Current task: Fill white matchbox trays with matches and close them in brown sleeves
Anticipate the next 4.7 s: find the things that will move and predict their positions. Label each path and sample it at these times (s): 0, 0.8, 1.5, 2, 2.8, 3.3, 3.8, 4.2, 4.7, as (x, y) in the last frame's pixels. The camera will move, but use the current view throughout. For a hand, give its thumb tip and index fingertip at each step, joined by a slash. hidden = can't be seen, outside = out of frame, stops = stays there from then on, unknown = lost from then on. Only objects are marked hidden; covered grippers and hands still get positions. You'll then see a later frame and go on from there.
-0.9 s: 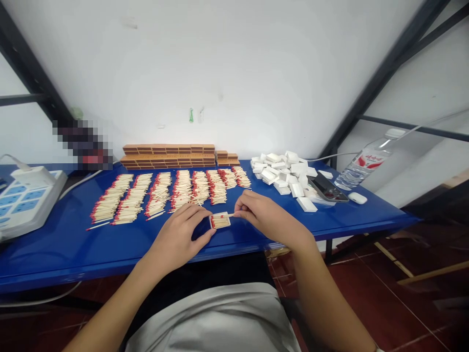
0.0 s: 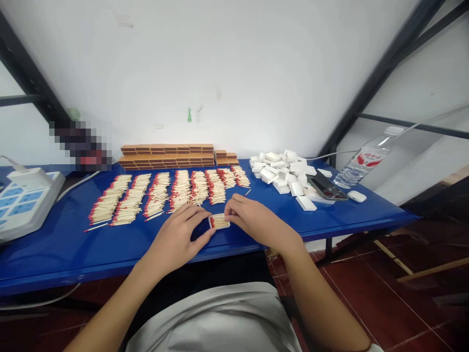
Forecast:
red-tipped match: (248, 192) (243, 194) (246, 186) (232, 203) hidden hidden hidden hidden hidden
right hand: (229, 214)/(230, 219) (246, 191)/(246, 193) (249, 187)/(250, 188) (238, 201)/(241, 206) (239, 196)/(241, 201) (248, 185)/(247, 185) (250, 187)/(252, 188) stops

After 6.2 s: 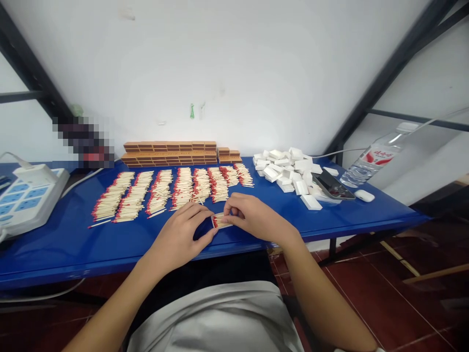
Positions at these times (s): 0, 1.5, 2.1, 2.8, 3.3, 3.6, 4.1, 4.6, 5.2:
red-tipped match: hidden (247, 186) (240, 192) (222, 217) hidden hidden hidden hidden hidden
right hand: (223, 216)/(229, 219) (252, 186)/(252, 186) (245, 190)/(248, 194) (226, 214)/(227, 220) (230, 205)/(230, 208) (252, 183)/(251, 185) (253, 185)/(254, 187) (251, 184)/(254, 187) (250, 188)/(252, 191)

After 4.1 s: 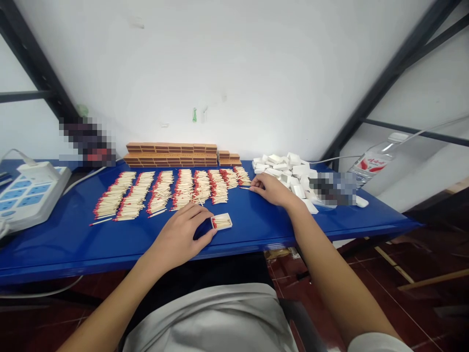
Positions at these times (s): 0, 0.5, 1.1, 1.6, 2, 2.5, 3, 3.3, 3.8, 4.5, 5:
red-tipped match: (245, 188) (245, 191) (245, 193) (244, 191) (222, 220) hidden hidden hidden hidden hidden hidden
right hand: (252, 188)/(253, 190) (251, 187)/(253, 190) (249, 191)/(251, 194) (249, 190)/(252, 194) (228, 215)/(231, 221) (226, 215)/(228, 221) (249, 187)/(248, 188) stops

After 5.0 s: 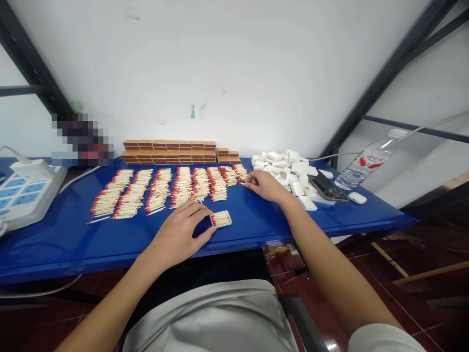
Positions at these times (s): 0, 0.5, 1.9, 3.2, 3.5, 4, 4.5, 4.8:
red-tipped match: hidden hidden hidden (236, 187) (235, 187) (239, 186) (241, 196) (225, 214)
right hand: (246, 184)/(247, 186) (245, 185)/(248, 188) (229, 204)/(231, 209) (238, 189)/(239, 191) (237, 188)/(239, 191) (240, 186)/(244, 191) (248, 194)/(251, 199) (235, 212)/(238, 218)

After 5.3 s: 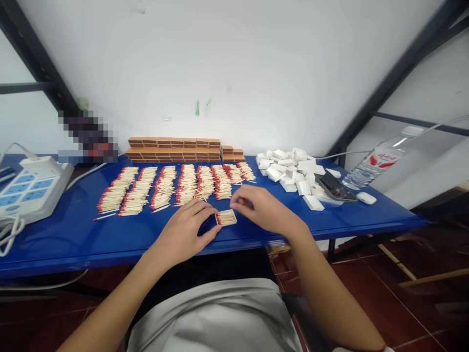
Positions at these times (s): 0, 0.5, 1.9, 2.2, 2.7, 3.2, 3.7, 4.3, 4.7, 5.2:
white matchbox tray with matches: (226, 218) (227, 218) (225, 218) (226, 218) (225, 218) (225, 218) (226, 218) (220, 205) stops
brown matchbox sleeve: (214, 152) (214, 152) (214, 152) (214, 152) (214, 152) (214, 151) (238, 171) (243, 199) (239, 197) (238, 199)
red-tipped match: (245, 195) (245, 195) (226, 215) hidden hidden hidden hidden hidden hidden hidden
left hand: (219, 225)/(220, 218) (219, 224)/(220, 218) (220, 224)/(221, 218) (219, 224)/(220, 217) (218, 225)/(220, 217) (218, 225)/(220, 217) (220, 226)/(220, 218) (214, 214)/(214, 206) stops
right hand: (235, 202)/(237, 208) (250, 190)/(246, 193) (233, 213)/(236, 219) (230, 212)/(232, 218) (241, 156)/(244, 160) (213, 152)/(223, 152) (242, 164)/(256, 180) (241, 195)/(254, 210) (241, 191)/(248, 206) (238, 194)/(247, 207)

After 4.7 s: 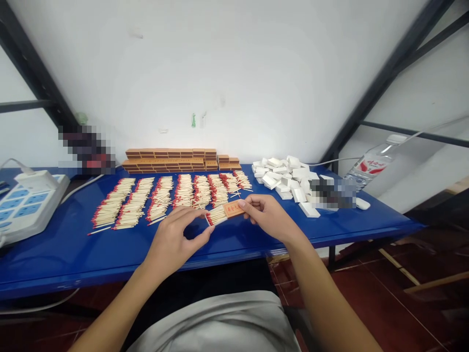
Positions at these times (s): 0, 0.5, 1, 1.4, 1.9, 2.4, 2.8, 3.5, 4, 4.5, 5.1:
white matchbox tray with matches: (216, 215) (216, 217) (215, 215) (212, 218) (207, 220) hidden hidden hidden hidden hidden hidden
brown matchbox sleeve: (234, 208) (233, 211) (230, 211) (216, 220) (215, 214) (236, 153) stops
empty white matchbox tray: hidden hidden hidden hidden hidden hidden hidden (259, 174) (240, 188) (228, 210) (230, 211)
left hand: (210, 225)/(210, 216) (209, 226)/(209, 214) (210, 226)/(210, 212) (216, 234)/(212, 219) (208, 226)/(210, 212) (208, 224)/(212, 209) (208, 224)/(213, 211) (208, 223)/(214, 215) (226, 202)/(226, 192) (226, 216)/(225, 202) (223, 218)/(220, 214)
right hand: (237, 202)/(245, 215) (234, 204)/(244, 217) (232, 205)/(237, 207) (225, 211)/(222, 213) (220, 225)/(217, 213) (241, 158)/(242, 155) (238, 159)/(239, 157) (258, 177)/(266, 176) (244, 194)/(247, 195) (248, 188)/(254, 187) (248, 195)/(251, 195)

